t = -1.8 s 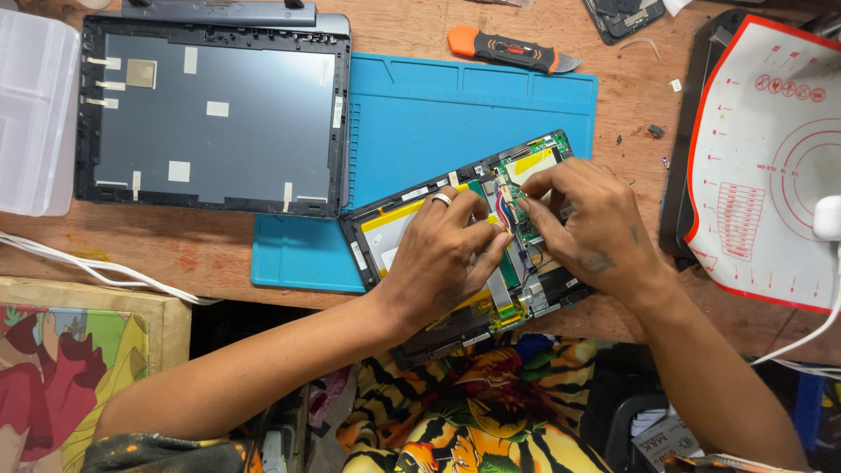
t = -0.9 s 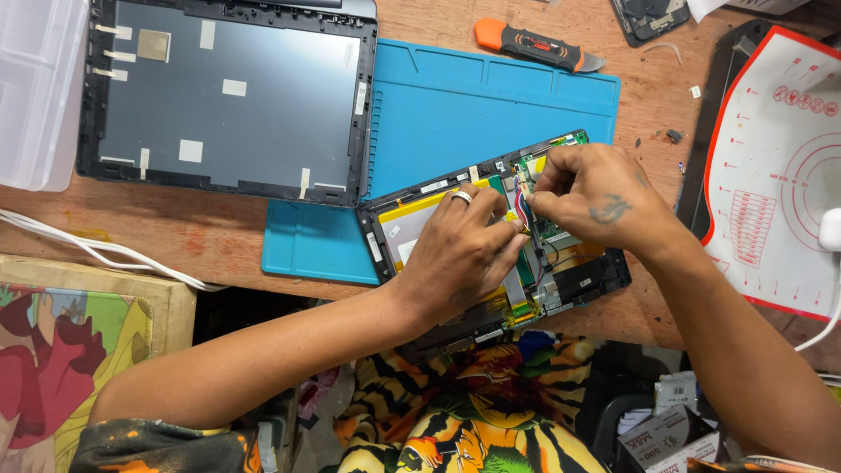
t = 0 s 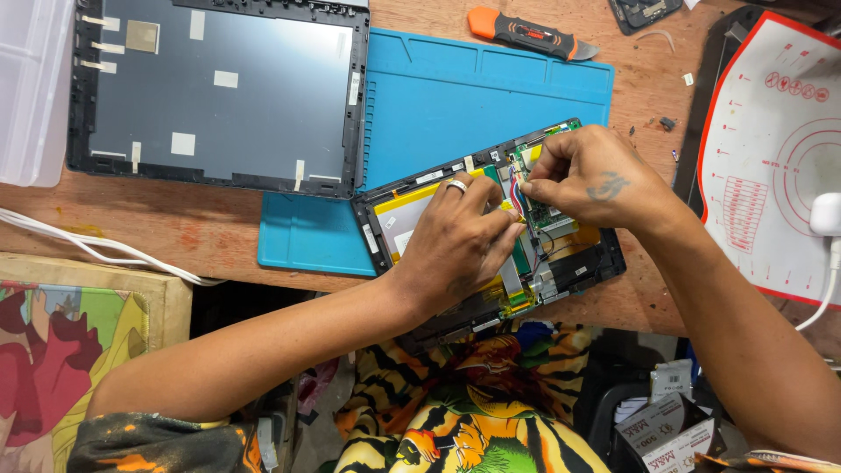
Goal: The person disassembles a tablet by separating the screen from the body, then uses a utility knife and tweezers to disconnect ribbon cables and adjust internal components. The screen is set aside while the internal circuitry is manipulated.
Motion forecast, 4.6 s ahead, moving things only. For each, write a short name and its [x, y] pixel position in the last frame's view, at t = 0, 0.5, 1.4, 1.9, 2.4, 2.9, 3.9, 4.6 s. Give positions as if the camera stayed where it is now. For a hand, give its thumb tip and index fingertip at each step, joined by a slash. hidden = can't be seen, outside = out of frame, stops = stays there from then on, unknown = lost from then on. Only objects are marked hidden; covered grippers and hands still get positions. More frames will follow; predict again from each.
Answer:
right hand: [524, 190]/[543, 189] [530, 184]/[528, 171] [530, 176]/[547, 176] [526, 176]/[545, 174] [538, 184]/[552, 181] stops

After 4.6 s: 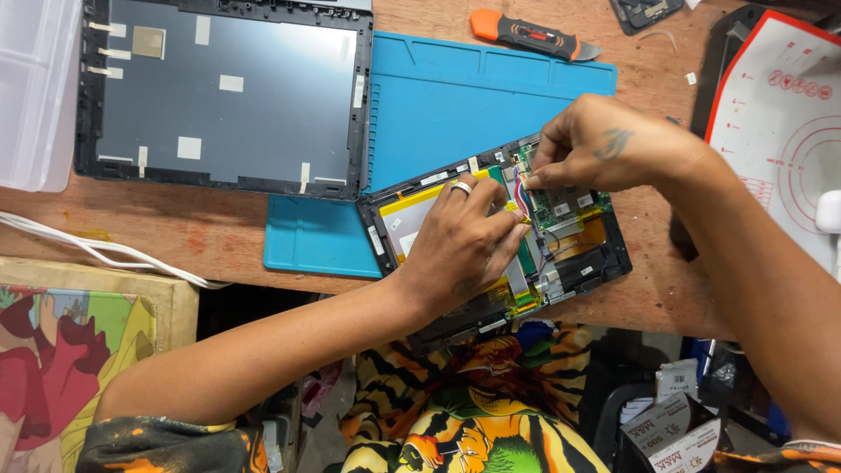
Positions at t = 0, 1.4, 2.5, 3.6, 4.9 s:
left hand: [523, 232]/[515, 222] [507, 196]/[505, 177] [528, 215]/[509, 191] [527, 223]/[507, 191] [532, 216]/[514, 189]
right hand: [532, 186]/[550, 181] [535, 206]/[536, 182] [533, 212]/[530, 178] [529, 207]/[527, 167] [593, 225]/[550, 183]

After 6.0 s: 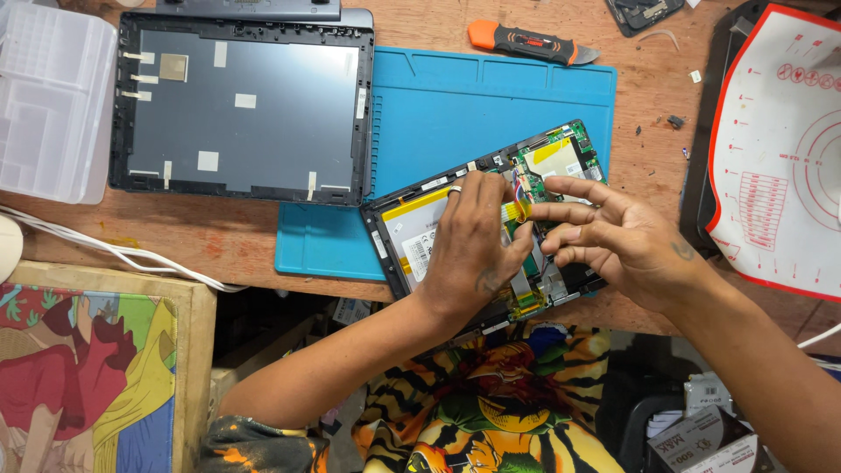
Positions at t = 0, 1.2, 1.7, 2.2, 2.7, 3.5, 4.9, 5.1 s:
right hand: [575, 229]/[554, 185] [543, 188]/[553, 173] [532, 195]/[544, 192] [531, 194]/[543, 191] [527, 195]/[543, 190] [524, 177]/[544, 172] [524, 179]/[532, 162] [532, 196]/[532, 178]

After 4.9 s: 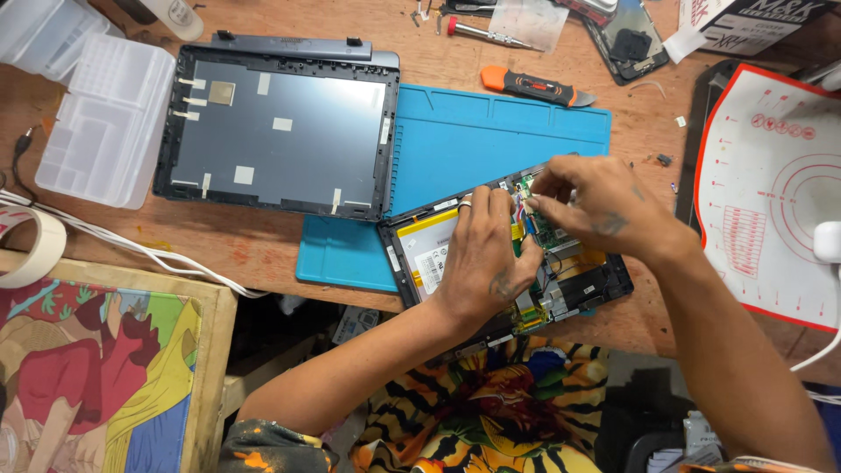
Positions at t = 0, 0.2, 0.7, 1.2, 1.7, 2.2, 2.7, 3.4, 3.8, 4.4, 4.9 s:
dark grey tablet cover panel: [279, 131] [279, 131] [279, 131] [271, 140] [262, 119] [245, 122] [278, 117] [268, 126] stops
left hand: [527, 241]/[508, 212] [532, 240]/[508, 213] [534, 261]/[505, 222] [330, 258]/[324, 232] [283, 229]/[293, 191] [218, 240]/[250, 194] [291, 244]/[300, 198] [337, 234]/[323, 196] [326, 255]/[300, 212] [395, 356]/[373, 299] [400, 350]/[389, 286]
right hand: [534, 203]/[542, 189] [542, 219]/[542, 203] [508, 197]/[510, 168] [387, 144]/[383, 136] [371, 116]/[351, 129] [406, 141]/[408, 107] [576, 300]/[584, 260] [613, 318]/[646, 278] [611, 319]/[644, 277] [598, 317]/[638, 272] [628, 308]/[639, 267]

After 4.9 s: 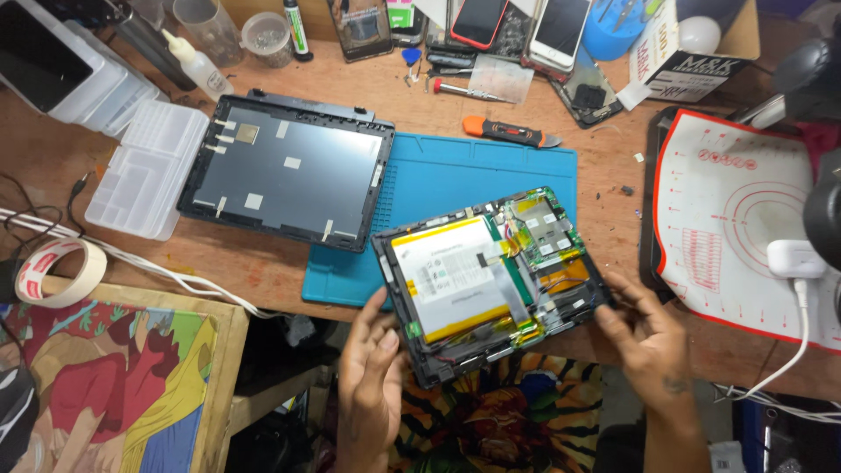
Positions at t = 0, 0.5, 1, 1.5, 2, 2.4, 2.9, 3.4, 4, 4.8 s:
opened tablet with exposed battery and circuit board: [489, 281] [497, 221] [499, 237] [482, 249] [492, 252] [502, 249] [490, 260] [492, 253] stops
left hand: [389, 337]/[383, 292] [390, 231]/[379, 201] [395, 258]/[392, 228] [391, 267]/[378, 245] [393, 281]/[379, 252] [392, 297]/[370, 258] [489, 195]/[495, 162] [478, 224]/[487, 197] [488, 217]/[491, 182] [488, 216]/[492, 179]
right hand: [600, 310]/[607, 276] [659, 287]/[648, 247] [632, 308]/[636, 266] [570, 322]/[597, 278] [572, 323]/[597, 287] [581, 310]/[602, 293] [568, 296]/[585, 276] [586, 283]/[599, 272] [597, 288]/[602, 283] [528, 143]/[537, 101]

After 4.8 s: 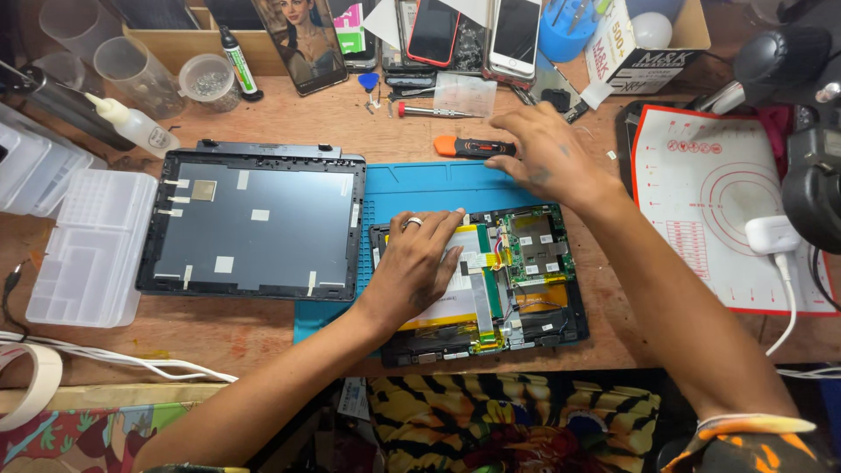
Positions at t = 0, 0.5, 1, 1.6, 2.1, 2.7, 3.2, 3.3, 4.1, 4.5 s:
orange and black opener knife: [484, 148] [483, 153] [514, 163] [559, 179] [586, 182] [561, 266] [580, 292] [589, 288] [622, 229] [691, 200]
left hand: [459, 251]/[458, 211] [454, 250]/[460, 220] [456, 263]/[454, 236] [491, 286]/[475, 237] [492, 273]/[478, 251] [510, 260]/[493, 252] [515, 257]/[496, 248] [516, 256]/[498, 249] [499, 256]/[482, 258] [497, 260]/[480, 260]
right hand: [491, 166]/[495, 121] [489, 169]/[485, 133] [513, 196]/[522, 161] [537, 200]/[551, 171] [550, 203]/[575, 165] [526, 265]/[547, 237] [548, 271]/[555, 246] [555, 265]/[563, 236] [564, 233]/[579, 218] [626, 195]/[640, 175]

